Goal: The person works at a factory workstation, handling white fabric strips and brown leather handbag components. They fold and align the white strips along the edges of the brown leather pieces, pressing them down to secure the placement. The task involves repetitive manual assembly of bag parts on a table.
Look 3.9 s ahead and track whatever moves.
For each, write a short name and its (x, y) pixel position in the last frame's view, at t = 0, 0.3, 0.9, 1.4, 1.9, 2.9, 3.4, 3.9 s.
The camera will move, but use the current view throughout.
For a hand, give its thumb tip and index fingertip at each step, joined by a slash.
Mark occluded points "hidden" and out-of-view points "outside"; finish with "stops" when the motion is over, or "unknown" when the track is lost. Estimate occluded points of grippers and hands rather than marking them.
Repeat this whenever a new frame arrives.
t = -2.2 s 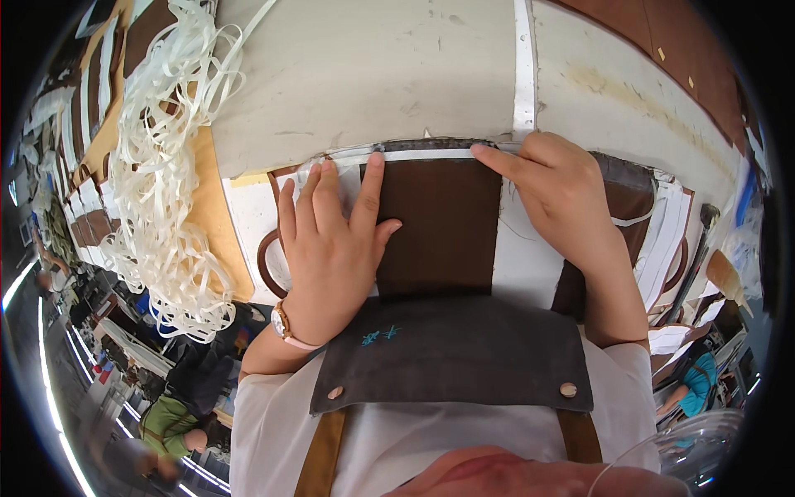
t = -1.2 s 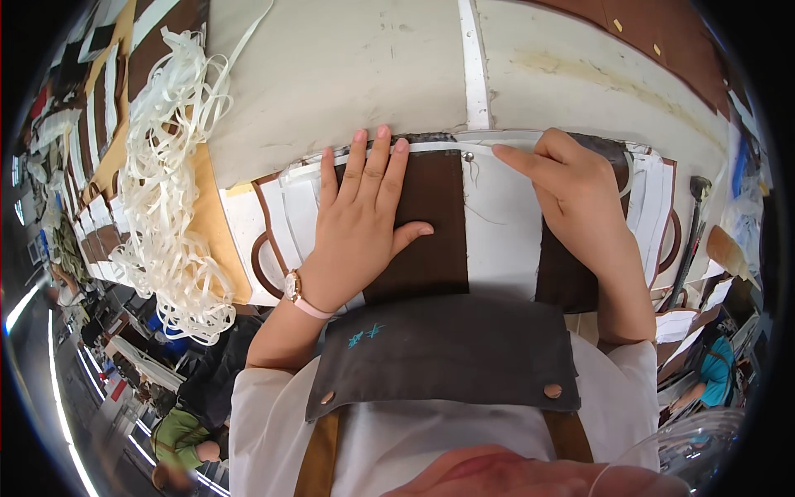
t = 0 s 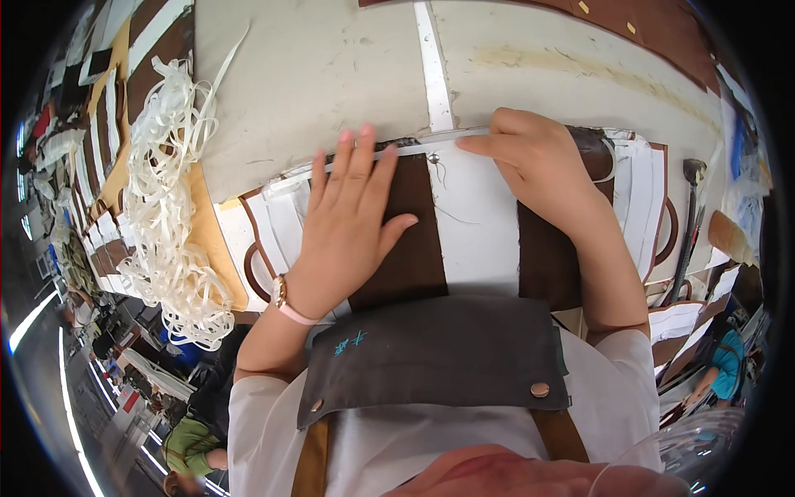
long narrow white tape strip: (452, 144) (468, 147) (475, 143) (472, 140) (474, 144) (464, 146) (465, 145) (455, 145)
left hand: (411, 223)/(393, 147) (440, 218)/(432, 141) (443, 224)/(436, 149) (489, 207)/(511, 134) (493, 211)/(509, 137) (532, 190)/(557, 147) (529, 173)/(555, 146) (532, 183)/(575, 147)
right hand: (499, 152)/(467, 141) (566, 178)/(533, 151) (574, 153)/(546, 133) (581, 157)/(567, 139) (577, 149)/(584, 154) (575, 142)/(586, 151) (602, 147)/(613, 155) (599, 142)/(611, 149)

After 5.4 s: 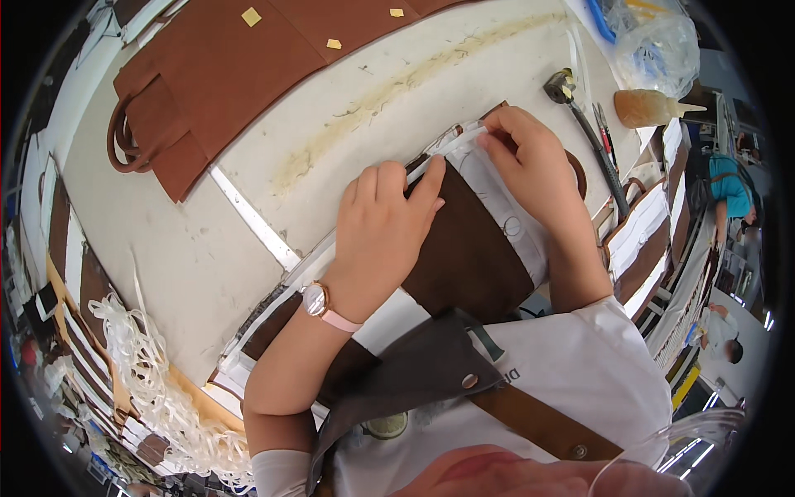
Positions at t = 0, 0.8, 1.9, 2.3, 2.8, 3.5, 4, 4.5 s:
left hand: (430, 204)/(443, 161) (464, 179)/(470, 147) (456, 150)/(457, 140) (456, 152)/(458, 140) (457, 150)/(457, 137) (458, 150)/(458, 136) (458, 151)/(458, 137) (457, 152)/(464, 139)
right hand: (482, 137)/(492, 133) (484, 161)/(482, 150) (482, 139)/(469, 128) (494, 133)/(484, 127) (479, 141)/(472, 123) (478, 147)/(471, 127) (482, 141)/(477, 130) (501, 130)/(490, 121)

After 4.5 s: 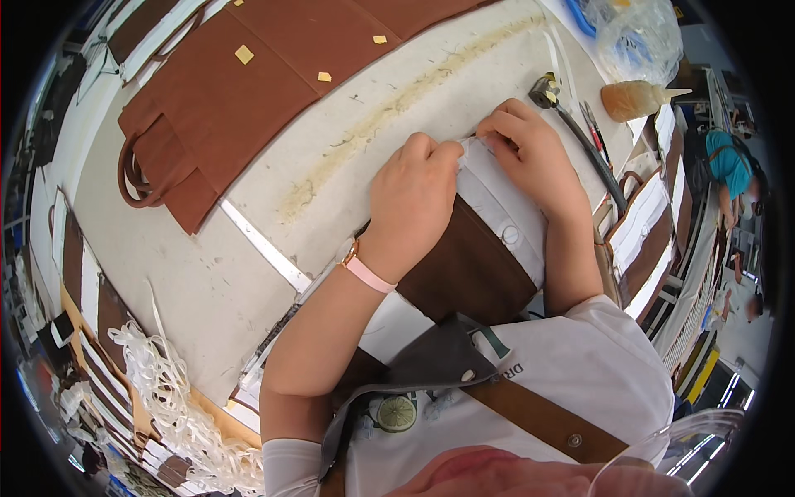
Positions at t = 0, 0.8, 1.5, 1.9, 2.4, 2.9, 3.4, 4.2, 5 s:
left hand: (450, 168)/(456, 155) (452, 169)/(450, 157) (452, 167)/(452, 155) (452, 167)/(452, 155) (448, 170)/(461, 154) (450, 169)/(462, 153) (448, 171)/(465, 157) (447, 175)/(466, 161) (439, 180)/(458, 159)
right hand: (491, 142)/(479, 135) (483, 148)/(474, 137) (477, 145)/(467, 140) (479, 151)/(468, 144) (487, 148)/(473, 145) (493, 147)/(483, 140) (482, 150)/(476, 144) (481, 149)/(475, 143) (493, 163)/(472, 157)

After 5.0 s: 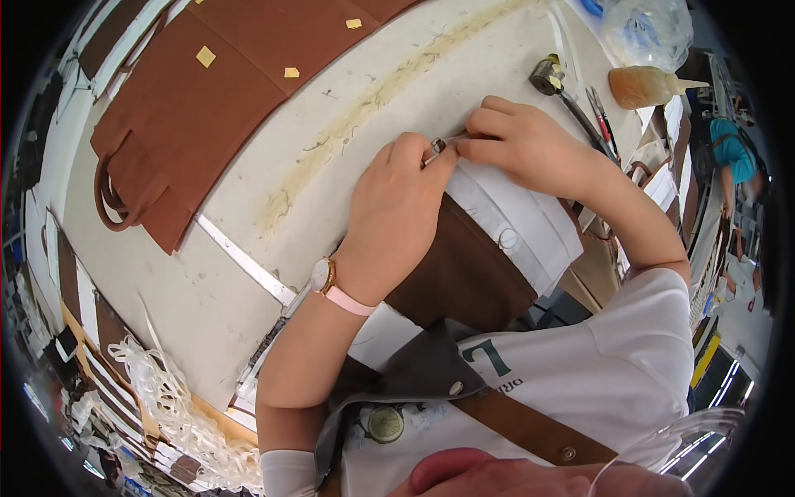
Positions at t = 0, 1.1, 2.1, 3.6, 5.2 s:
long narrow white tape strip: (307, 292) (306, 291) (305, 292) (321, 286) (312, 275)
left hand: (430, 177)/(451, 153) (426, 179)/(461, 159) (431, 182)/(468, 159) (440, 192)/(447, 152) (304, 366)/(268, 345)
right hand: (490, 156)/(466, 150) (499, 160)/(479, 144) (496, 152)/(475, 136) (494, 166)/(473, 142) (348, 241)/(321, 225)

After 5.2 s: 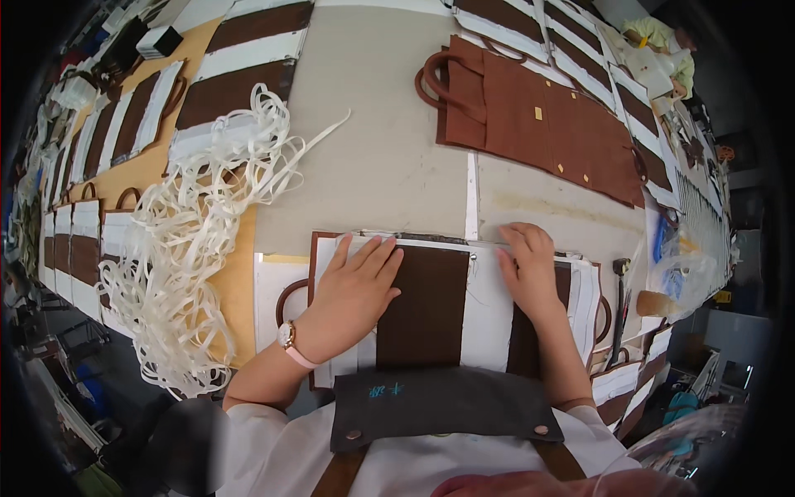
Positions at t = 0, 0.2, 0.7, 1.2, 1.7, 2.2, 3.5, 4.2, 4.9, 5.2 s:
long narrow white tape strip: (489, 246) (480, 246) (469, 246) stops
left hand: (390, 295)/(397, 253) (393, 307)/(399, 261) (390, 314)/(385, 261) (386, 309)/(375, 256) (379, 301)/(366, 249) (379, 304)/(365, 254) (347, 295)/(347, 265) (345, 298)/(347, 269) (322, 261)/(323, 230) (327, 275)/(342, 243)
right hand: (505, 253)/(509, 232) (441, 244)/(442, 221) (398, 252)/(390, 239) (388, 249)/(385, 237) (381, 245)/(377, 235) (372, 238)/(372, 234) (347, 242)/(347, 235) (346, 238)/(347, 235) (363, 245)/(356, 237) (364, 243)/(366, 238)

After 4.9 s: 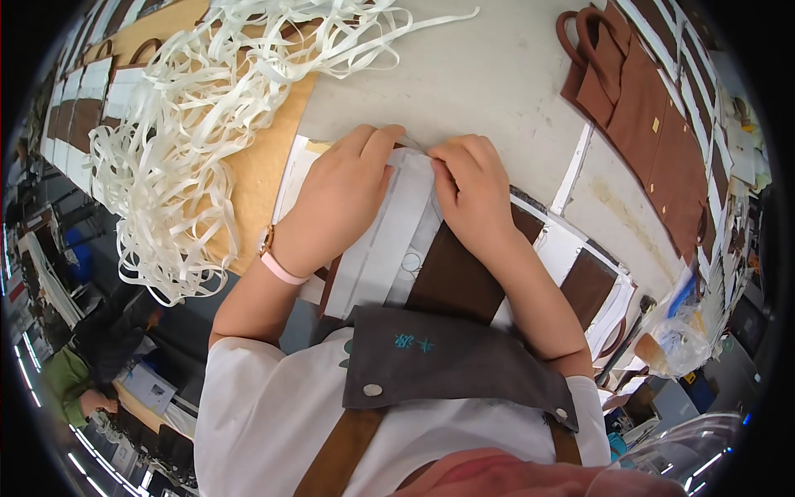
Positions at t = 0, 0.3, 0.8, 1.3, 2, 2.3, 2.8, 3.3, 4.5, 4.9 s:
left hand: (383, 169)/(398, 133) (382, 188)/(416, 157) (389, 193)/(419, 159) (391, 186)/(408, 154) (405, 196)/(427, 162) (409, 203)/(434, 167) (410, 197)/(424, 159) (409, 205)/(423, 164) (403, 209)/(436, 177) (418, 201)/(423, 164)
right hand: (437, 166)/(435, 155) (438, 165)/(444, 160) (446, 186)/(434, 161) (441, 189)/(431, 162) (452, 168)/(454, 163) (447, 167)/(449, 164) (450, 193)/(447, 176) (457, 175)/(454, 162) (453, 164)/(451, 164) (454, 193)/(449, 187)

